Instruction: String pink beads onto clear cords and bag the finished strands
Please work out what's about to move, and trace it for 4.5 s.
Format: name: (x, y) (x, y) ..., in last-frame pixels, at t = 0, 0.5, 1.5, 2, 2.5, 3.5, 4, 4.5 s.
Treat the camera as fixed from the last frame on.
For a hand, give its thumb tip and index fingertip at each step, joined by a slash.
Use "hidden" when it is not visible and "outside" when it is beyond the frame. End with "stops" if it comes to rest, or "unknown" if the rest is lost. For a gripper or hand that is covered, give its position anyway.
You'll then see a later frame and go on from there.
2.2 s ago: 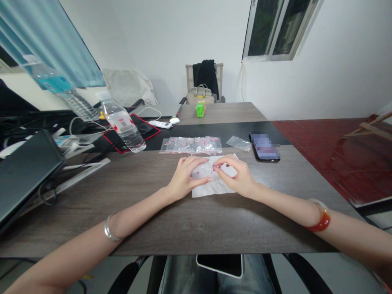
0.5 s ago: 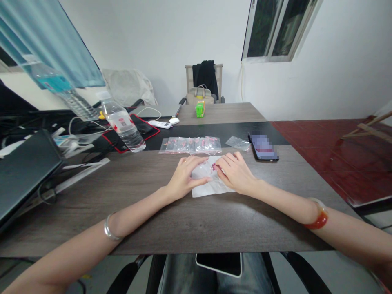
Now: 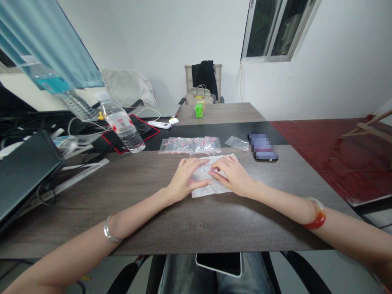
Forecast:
clear zip bag with pink beads: (201, 172) (200, 171) (198, 173) (202, 177) (205, 180) (206, 189) (206, 192) (207, 184)
left hand: (212, 184)/(211, 162) (212, 182)/(206, 162) (211, 180)/(202, 158) (199, 163)/(201, 175) (200, 162)/(196, 172) (209, 174)/(205, 181) (211, 177)/(204, 185) (205, 170)/(201, 178)
right hand: (210, 173)/(212, 173) (209, 176)/(212, 179) (206, 181)/(205, 184) (214, 167)/(216, 174) (215, 169)/(219, 178) (211, 177)/(212, 184) (210, 180)/(214, 187) (210, 174)/(220, 189)

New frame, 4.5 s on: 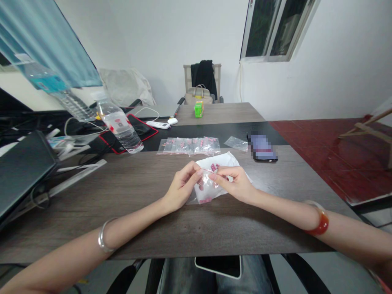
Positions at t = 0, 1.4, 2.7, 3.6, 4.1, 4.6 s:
clear zip bag with pink beads: (206, 186) (209, 168) (214, 142) stops
small clear zip bag: (236, 144) (236, 144) (231, 142) (220, 157) (217, 157) (206, 153)
left hand: (204, 171)/(200, 180) (201, 159)/(197, 165) (206, 148)/(210, 145) (205, 178)/(213, 168) (208, 167)/(216, 156) (203, 157)/(203, 158)
right hand: (210, 176)/(220, 190) (217, 155)/(207, 159) (231, 149)/(229, 138) (221, 148)/(221, 147) (218, 153)/(220, 146) (215, 159)/(208, 152)

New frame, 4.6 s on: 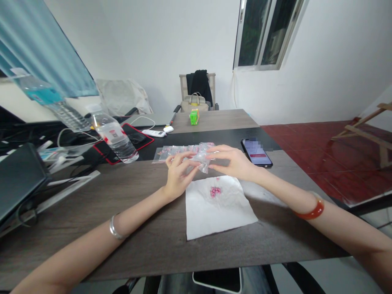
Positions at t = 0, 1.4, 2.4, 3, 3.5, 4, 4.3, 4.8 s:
small clear zip bag: (202, 161) (200, 172) (204, 176) (204, 177) (201, 176) (200, 180) stops
left hand: (198, 165)/(199, 166) (211, 184)/(205, 162) (211, 193)/(209, 166) (213, 192)/(211, 169) (208, 186)/(209, 167) (205, 189)/(211, 171) (205, 192)/(211, 171) (207, 195)/(211, 171)
right hand: (209, 167)/(203, 161) (205, 175)/(204, 173) (217, 180)/(213, 180) (213, 173)/(213, 173) (215, 177)/(216, 179) (220, 195)/(219, 191) (221, 199)/(220, 192) (215, 187)/(217, 184)

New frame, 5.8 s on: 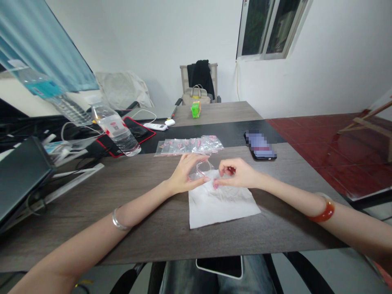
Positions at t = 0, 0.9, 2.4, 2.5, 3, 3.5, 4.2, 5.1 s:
left hand: (209, 180)/(210, 160) (211, 183)/(212, 162) (211, 185)/(212, 163) (212, 186)/(213, 163) (213, 189)/(214, 165) (212, 185)/(213, 163) (211, 184)/(212, 163) (211, 182)/(213, 162)
right hand: (215, 184)/(222, 178) (220, 176)/(220, 175) (223, 183)/(220, 180) (221, 177)/(220, 176) (215, 173)/(212, 172) (218, 170)/(221, 169) (218, 185)/(220, 183) (219, 182)/(220, 180)

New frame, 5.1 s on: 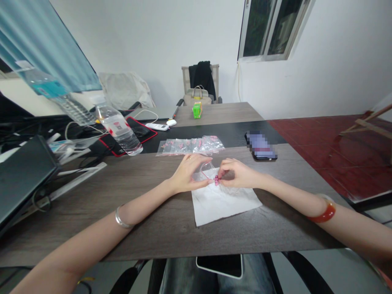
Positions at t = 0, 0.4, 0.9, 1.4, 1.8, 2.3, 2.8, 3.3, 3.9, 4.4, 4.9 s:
small clear zip bag: (204, 171) (204, 171) (205, 173) (203, 167) (204, 167) (204, 167) (204, 169) (204, 171) (201, 164) stops
left hand: (212, 181)/(214, 162) (213, 182)/(214, 163) (215, 184)/(215, 165) (212, 177)/(210, 158) (212, 176)/(210, 158) (212, 177)/(211, 159) (213, 180)/(212, 161) (215, 183)/(215, 162) (210, 172)/(207, 155) (210, 174)/(208, 156) (211, 176)/(210, 158)
right hand: (220, 182)/(220, 180) (221, 168)/(221, 169) (220, 170)/(217, 169) (220, 167)/(221, 169) (219, 179)/(214, 178) (218, 179)/(217, 178) (224, 161)/(223, 162) (216, 169)/(214, 169) (222, 172)/(219, 169) (218, 182)/(215, 182) (216, 175)/(217, 176)

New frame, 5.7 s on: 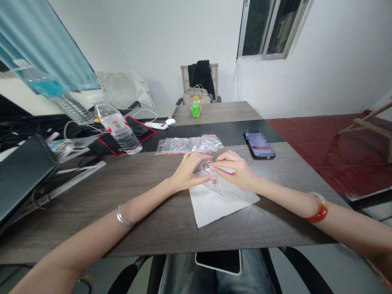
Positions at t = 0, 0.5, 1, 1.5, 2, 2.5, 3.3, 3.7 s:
left hand: (214, 179)/(213, 160) (208, 167)/(207, 153) (209, 172)/(208, 156) (214, 179)/(214, 160) (214, 179)/(213, 159) (209, 168)/(206, 152) (212, 175)/(210, 157) (214, 179)/(212, 159)
right hand: (214, 169)/(210, 168) (218, 176)/(213, 177) (215, 176)/(214, 176) (217, 165)/(214, 163) (215, 169)/(209, 167) (214, 182)/(208, 183) (226, 150)/(225, 151) (215, 166)/(213, 166)

